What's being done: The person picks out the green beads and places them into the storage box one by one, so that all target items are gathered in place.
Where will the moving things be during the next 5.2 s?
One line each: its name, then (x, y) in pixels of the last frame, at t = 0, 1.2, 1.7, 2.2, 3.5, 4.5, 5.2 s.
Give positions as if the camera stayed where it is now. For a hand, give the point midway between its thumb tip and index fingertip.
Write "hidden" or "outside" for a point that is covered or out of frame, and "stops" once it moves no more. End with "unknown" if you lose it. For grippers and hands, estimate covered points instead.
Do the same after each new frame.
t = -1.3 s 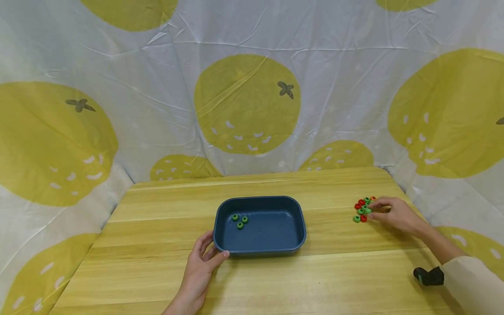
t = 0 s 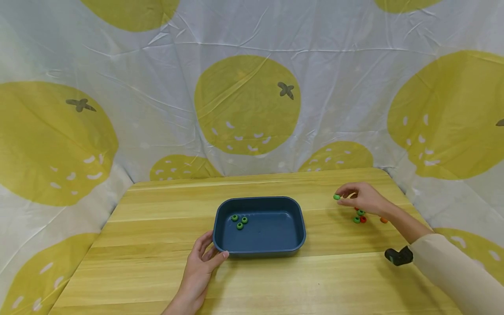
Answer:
green bead: (336, 197) (303, 191) (286, 190) (268, 191) (237, 215) stops
right hand: (332, 199) (298, 195) (282, 195) (264, 195) (235, 204) (258, 196) (285, 194)

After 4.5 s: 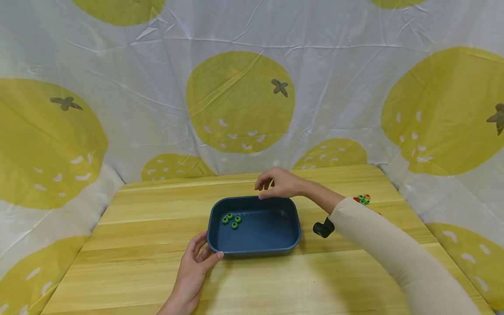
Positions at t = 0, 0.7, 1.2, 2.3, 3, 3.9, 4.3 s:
right hand: (252, 195) (280, 193) (304, 190) (351, 189) (363, 199) stops

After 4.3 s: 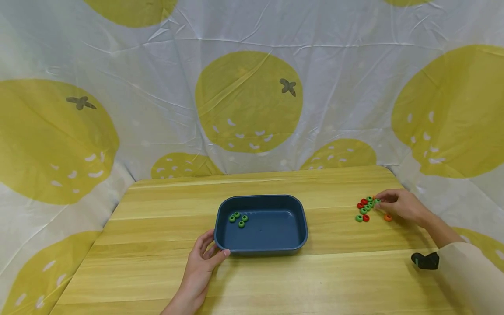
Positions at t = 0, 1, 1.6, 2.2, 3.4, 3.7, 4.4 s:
green bead: (377, 201) (347, 188) (325, 186) (302, 185) (261, 190) (250, 192) (258, 215)
right hand: (370, 202) (341, 190) (319, 188) (296, 188) (255, 193) (243, 196) (232, 203)

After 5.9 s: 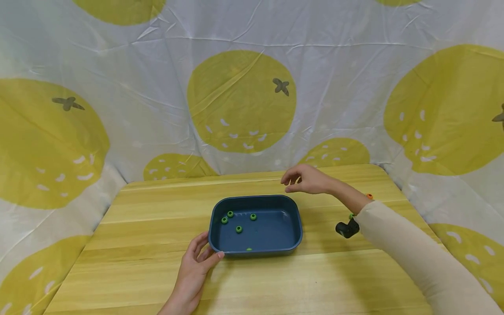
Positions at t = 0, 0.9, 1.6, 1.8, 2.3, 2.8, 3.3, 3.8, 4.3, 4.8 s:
green bead: (363, 198) (363, 198) (363, 198) (363, 198) (363, 198) (362, 197) (362, 196) (361, 191) (352, 189) (338, 187)
right hand: (279, 188) (311, 179) (338, 181) (343, 184) (353, 191) (356, 195) (357, 195) (356, 190) (348, 188) (334, 186)

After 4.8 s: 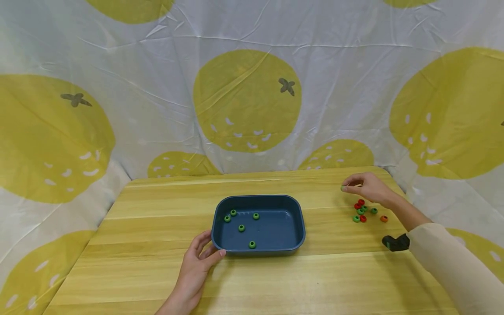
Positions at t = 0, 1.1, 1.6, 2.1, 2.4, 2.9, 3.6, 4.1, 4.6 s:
green bead: (343, 188) (306, 185) (277, 191) (255, 196) (246, 198) (240, 214) stops
right hand: (338, 188) (300, 186) (272, 193) (249, 199) (241, 200) (244, 199) (266, 195) (284, 192) (304, 189)

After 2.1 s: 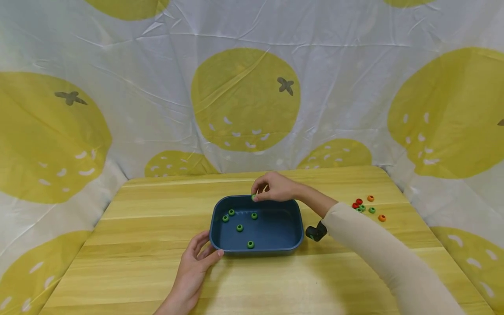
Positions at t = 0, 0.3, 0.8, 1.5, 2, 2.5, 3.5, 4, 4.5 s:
green bead: (254, 197) (245, 199) (239, 215) stops
right hand: (248, 199) (239, 200) (243, 199) (264, 195) (282, 192) (303, 188) (350, 190) (365, 200) (366, 211)

